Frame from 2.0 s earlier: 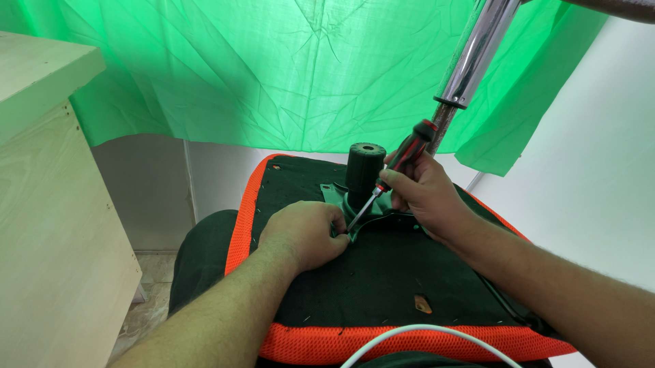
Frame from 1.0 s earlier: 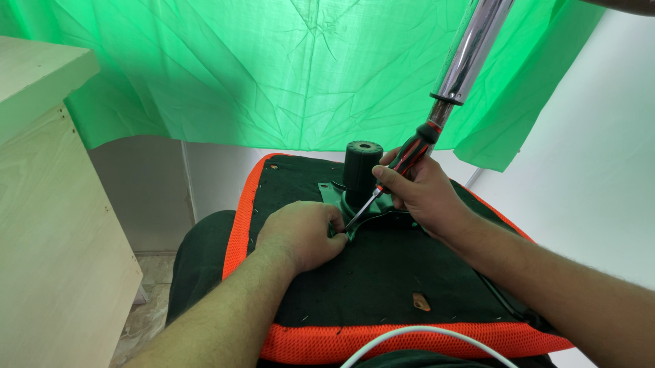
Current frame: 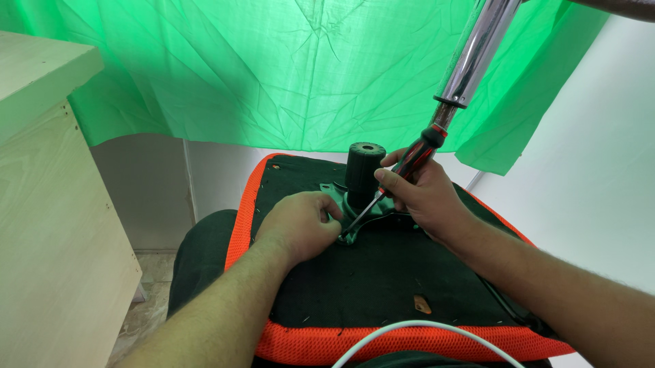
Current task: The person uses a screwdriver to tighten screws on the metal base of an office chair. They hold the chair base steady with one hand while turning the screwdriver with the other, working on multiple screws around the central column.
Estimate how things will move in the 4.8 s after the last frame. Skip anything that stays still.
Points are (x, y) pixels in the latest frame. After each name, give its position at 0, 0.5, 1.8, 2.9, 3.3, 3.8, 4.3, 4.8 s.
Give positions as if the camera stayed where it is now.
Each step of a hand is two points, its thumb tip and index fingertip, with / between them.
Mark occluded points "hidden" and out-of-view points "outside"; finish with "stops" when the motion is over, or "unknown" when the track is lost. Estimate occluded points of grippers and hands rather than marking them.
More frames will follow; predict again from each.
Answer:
left hand: (332, 227)/(336, 219) (332, 242)/(338, 236) (337, 244)/(337, 234) (338, 246)/(337, 234) (324, 215)/(331, 207) (318, 202)/(325, 199) (325, 213)/(331, 208) (307, 194)/(320, 191)
right hand: (380, 174)/(383, 168) (377, 171)/(380, 175) (386, 180)/(381, 164) (378, 173)/(381, 168) (392, 180)/(380, 165) (386, 181)/(381, 163) stops

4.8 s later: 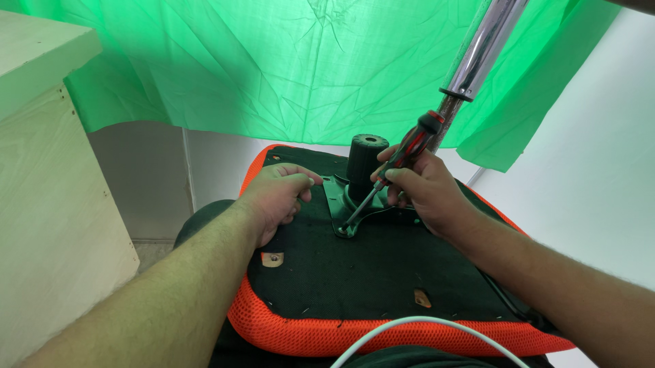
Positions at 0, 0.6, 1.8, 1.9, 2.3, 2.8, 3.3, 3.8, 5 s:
red and black screwdriver: (395, 164) (409, 156) (400, 155) (396, 159) (377, 166) (355, 173) (348, 175) (357, 170) (359, 169)
small dark screw: (344, 228) (337, 216) (319, 233) (315, 237) (301, 251) (284, 262) (282, 259) (266, 249) (281, 251)
left hand: (308, 185)/(321, 182) (293, 219)/(313, 206) (329, 269)/(321, 226) (329, 265)/(320, 234) (309, 266)/(304, 252) (285, 277)/(271, 269) (289, 273)/(280, 254) (270, 255)/(265, 243) (286, 265)/(282, 243)
right hand: (385, 169)/(384, 158) (400, 153)/(395, 153) (402, 150)/(390, 148) (397, 151)/(387, 149) (377, 161)/(365, 155) (346, 177)/(338, 168) (340, 180)/(334, 169) (352, 167)/(344, 165) (351, 169)/(346, 164)

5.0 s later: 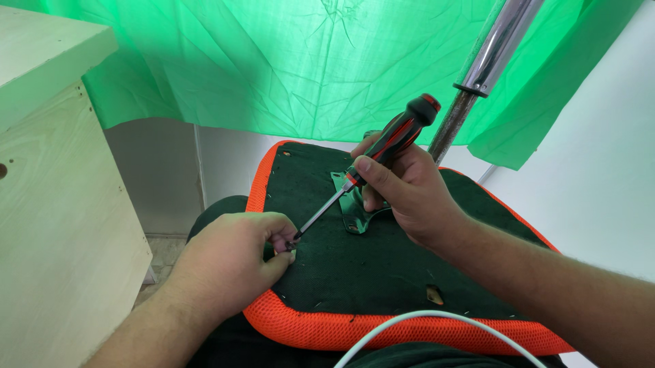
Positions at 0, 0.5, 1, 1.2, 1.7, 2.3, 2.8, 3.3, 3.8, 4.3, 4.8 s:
red and black screwdriver: (370, 163) (369, 164) (368, 163) (369, 163) (367, 163) (347, 162) (350, 158) (351, 158) (355, 151) (349, 159) (348, 158)
right hand: (362, 163)/(356, 158) (362, 165)/(354, 160) (361, 164)/(354, 161) (362, 164)/(354, 160) (361, 165)/(354, 161) (335, 168)/(336, 168) (338, 161)/(338, 158) (340, 163)/(340, 158) (346, 149)/(346, 149) (337, 165)/(338, 160) (336, 164)/(337, 157)

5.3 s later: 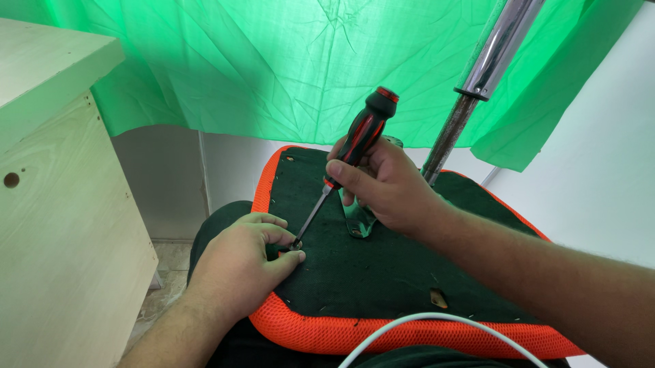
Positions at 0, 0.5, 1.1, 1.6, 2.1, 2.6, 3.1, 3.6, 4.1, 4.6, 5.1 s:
right hand: (330, 168)/(329, 162) (333, 167)/(338, 141) (335, 177)/(336, 129) (337, 180)/(336, 125) (329, 181)/(332, 126) (326, 184)/(335, 135) (322, 188)/(332, 139) (326, 185)/(332, 143) (327, 188)/(329, 154) (326, 185)/(329, 157) (326, 186)/(325, 153)

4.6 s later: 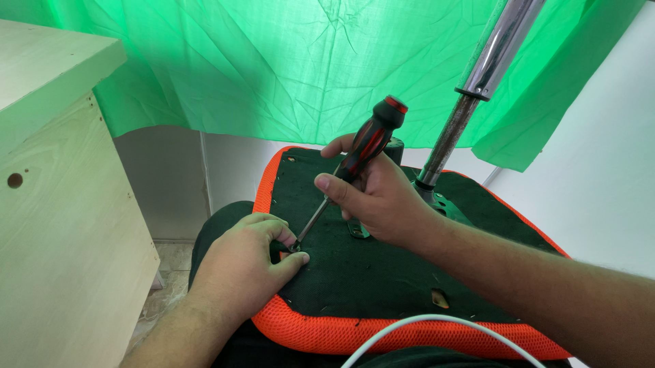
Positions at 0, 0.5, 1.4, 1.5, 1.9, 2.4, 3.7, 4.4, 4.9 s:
right hand: (327, 185)/(330, 156) (327, 186)/(326, 152) (332, 186)/(328, 152) (339, 187)/(328, 150) (335, 180)/(328, 148) (337, 184)/(326, 150) (351, 186)/(331, 152) (343, 170)/(351, 145) (347, 160)/(351, 142)

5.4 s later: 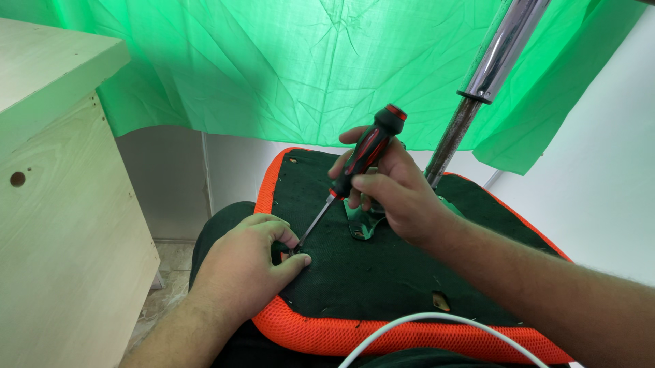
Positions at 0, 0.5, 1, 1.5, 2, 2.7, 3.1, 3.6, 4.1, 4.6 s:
right hand: (351, 178)/(350, 141) (355, 184)/(342, 143) (369, 180)/(341, 145) (361, 173)/(339, 140) (343, 179)/(340, 140) (348, 178)/(344, 142) (344, 178)/(344, 142) (337, 182)/(338, 145) (338, 186)/(343, 152) (340, 187)/(341, 151)

